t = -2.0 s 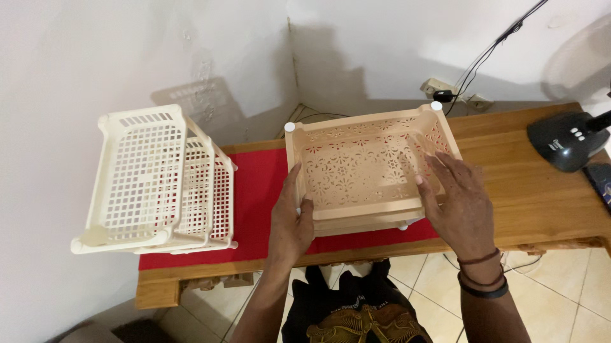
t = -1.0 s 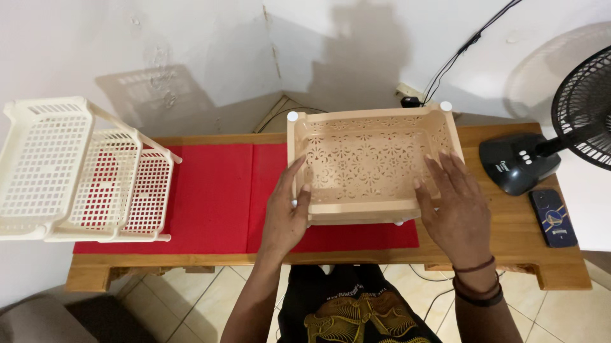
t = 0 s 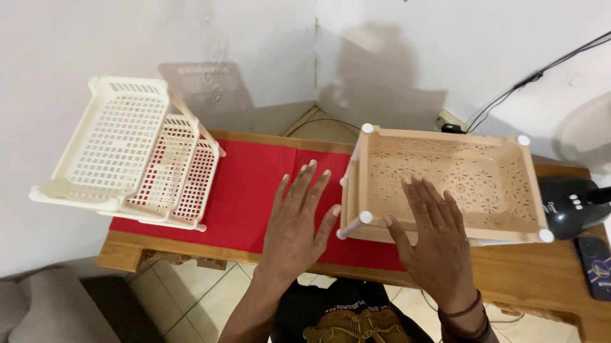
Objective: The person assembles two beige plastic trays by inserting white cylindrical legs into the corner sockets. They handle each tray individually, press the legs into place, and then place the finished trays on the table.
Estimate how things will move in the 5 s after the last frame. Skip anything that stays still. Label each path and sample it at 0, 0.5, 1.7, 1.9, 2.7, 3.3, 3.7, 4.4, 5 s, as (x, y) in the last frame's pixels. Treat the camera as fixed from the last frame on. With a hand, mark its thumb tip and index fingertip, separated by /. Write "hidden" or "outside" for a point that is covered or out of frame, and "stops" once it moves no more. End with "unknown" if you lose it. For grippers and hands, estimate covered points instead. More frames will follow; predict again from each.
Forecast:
cream lattice tiered rack: (115, 145) (115, 145) (117, 148) (120, 148) (119, 142) (157, 137) (182, 143) (201, 147) (203, 153)
left hand: (339, 209)/(323, 173) (211, 200)/(199, 163) (149, 222)/(138, 214) (148, 224)/(137, 213) (127, 218)/(135, 212) (80, 170)/(126, 165) (138, 166)/(140, 148) (153, 171)/(150, 141) (163, 170)/(147, 145)
right hand: (390, 220)/(408, 182) (247, 200)/(263, 160) (174, 127)/(181, 98) (173, 113)/(179, 90) (194, 102)/(192, 88) (249, 163)/(263, 145) (251, 170)/(267, 142) (281, 176)/(287, 148) (285, 191)/(308, 153)

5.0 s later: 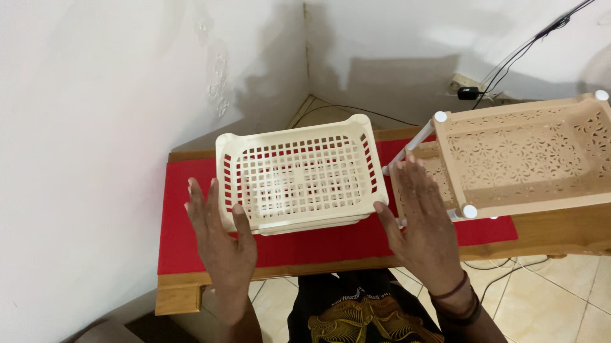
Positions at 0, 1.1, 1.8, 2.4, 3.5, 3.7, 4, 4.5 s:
beige floral-pattern tiered rack: (523, 158) (482, 171) (473, 167) (488, 164) stops
left hand: (237, 207)/(214, 182) (403, 225)/(436, 206) (417, 220)/(428, 207) (422, 218)/(398, 174) (385, 217)/(362, 169) stops
right hand: (377, 206)/(398, 162) (573, 195)/(567, 161) (557, 188)/(548, 157) (481, 193)/(496, 157) (396, 207)/(410, 163) (391, 208)/(406, 165) stops

